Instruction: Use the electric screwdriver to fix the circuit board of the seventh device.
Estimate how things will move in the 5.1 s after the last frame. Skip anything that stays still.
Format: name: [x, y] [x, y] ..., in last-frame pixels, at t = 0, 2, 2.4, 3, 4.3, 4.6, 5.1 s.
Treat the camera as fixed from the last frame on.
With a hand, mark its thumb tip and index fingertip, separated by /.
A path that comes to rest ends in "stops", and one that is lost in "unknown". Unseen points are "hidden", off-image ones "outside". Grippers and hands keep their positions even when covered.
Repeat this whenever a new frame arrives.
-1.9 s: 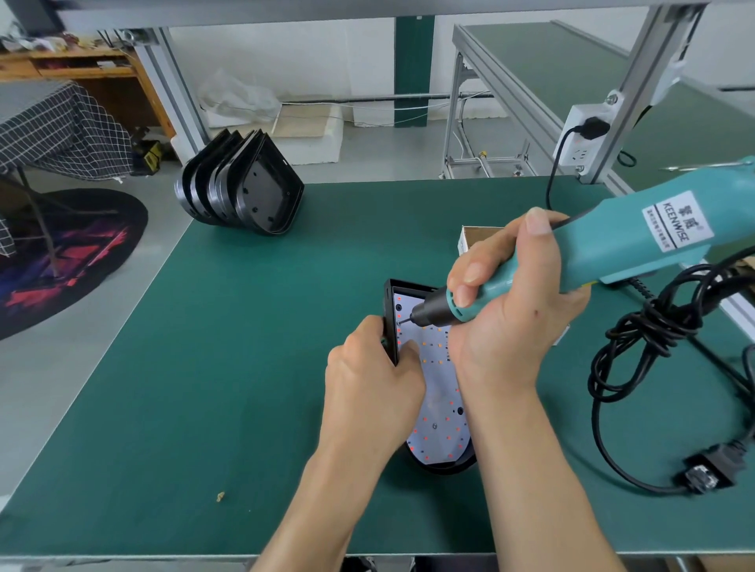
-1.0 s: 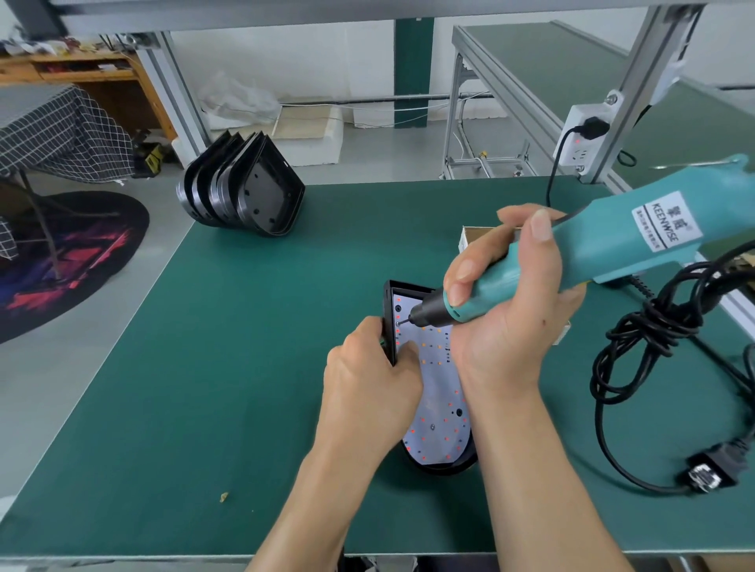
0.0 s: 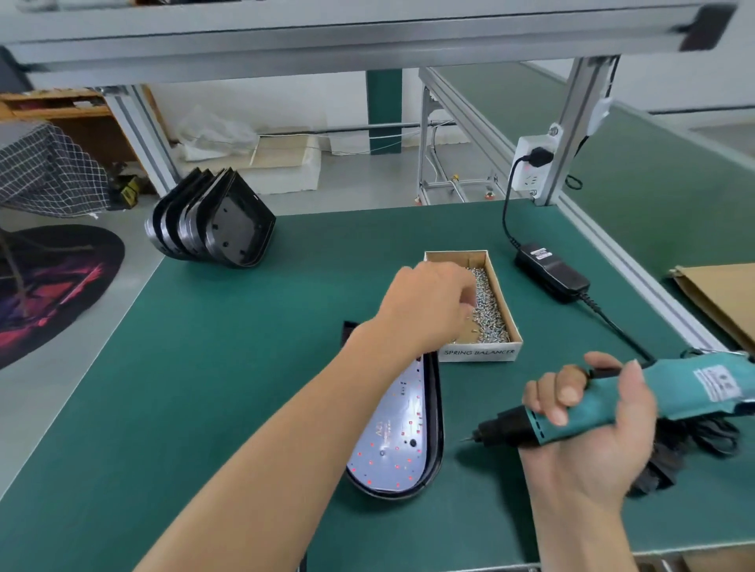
teal electric screwdriver: [631, 397] hidden hidden [594, 311] [562, 306] [555, 305] [553, 304]
small silver screw: hidden [396, 357] [420, 378] [426, 363] [422, 366] stops
left hand: [463, 302]/[470, 306] [415, 366]/[401, 400] [413, 366]/[409, 394] [363, 355]/[317, 337] [370, 364]/[350, 348] [370, 365]/[353, 350] [371, 363]/[356, 348]

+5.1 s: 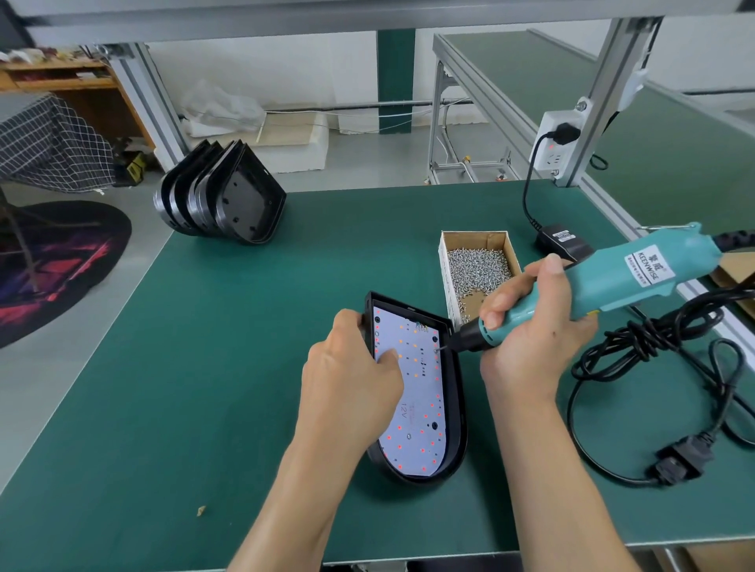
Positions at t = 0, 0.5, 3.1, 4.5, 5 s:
teal electric screwdriver: [587, 287] [587, 287] [585, 260] [608, 355] [561, 371]
black lamp housing with white circuit board and cable: [414, 388] [414, 388] [419, 411] [393, 407] [392, 407]
small silver screw: [439, 349] [439, 348] [449, 364] hidden hidden
left hand: [389, 344]/[373, 328] [388, 344]/[375, 328] [390, 364]/[375, 352] [355, 368]/[340, 380] [353, 347]/[357, 346]
right hand: [542, 260]/[529, 280] [541, 261]/[530, 281] [637, 250]/[514, 228] [590, 331]/[589, 344] [542, 349]/[575, 378]

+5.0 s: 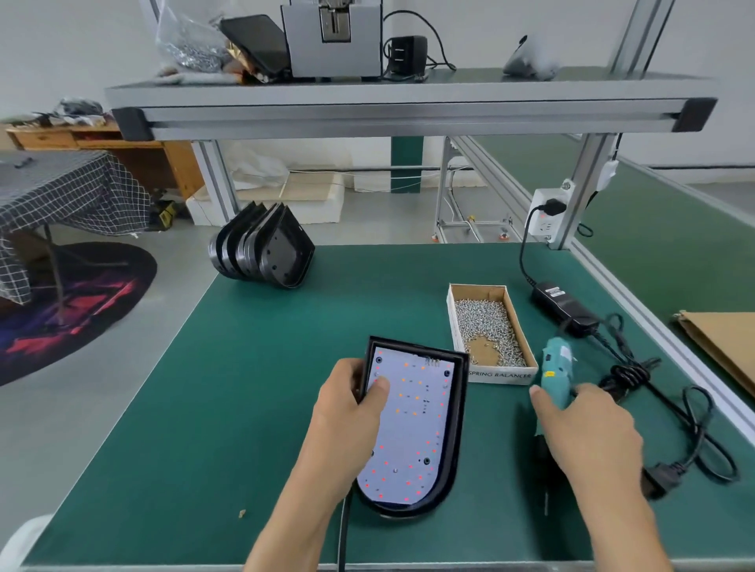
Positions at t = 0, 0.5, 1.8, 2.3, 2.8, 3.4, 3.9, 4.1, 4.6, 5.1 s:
black lamp housing with white circuit board and cable: [409, 425] [416, 434] [438, 464] [302, 312] [341, 453] [441, 469] [528, 426] [643, 452] outside hidden
left hand: [377, 375]/[381, 374] [380, 363]/[373, 382] [436, 421]/[440, 416] [271, 308]/[310, 300] [345, 448]/[358, 421] [436, 426]/[431, 428] [512, 383]/[516, 380] [604, 396]/[617, 396] outside unknown
right hand: [536, 386]/[566, 413] [504, 313]/[471, 303] [415, 365]/[414, 375] [400, 509]/[383, 481] [552, 405]/[526, 397] [461, 350]/[433, 356] [562, 451]/[537, 424] outside/[698, 470] outside unknown

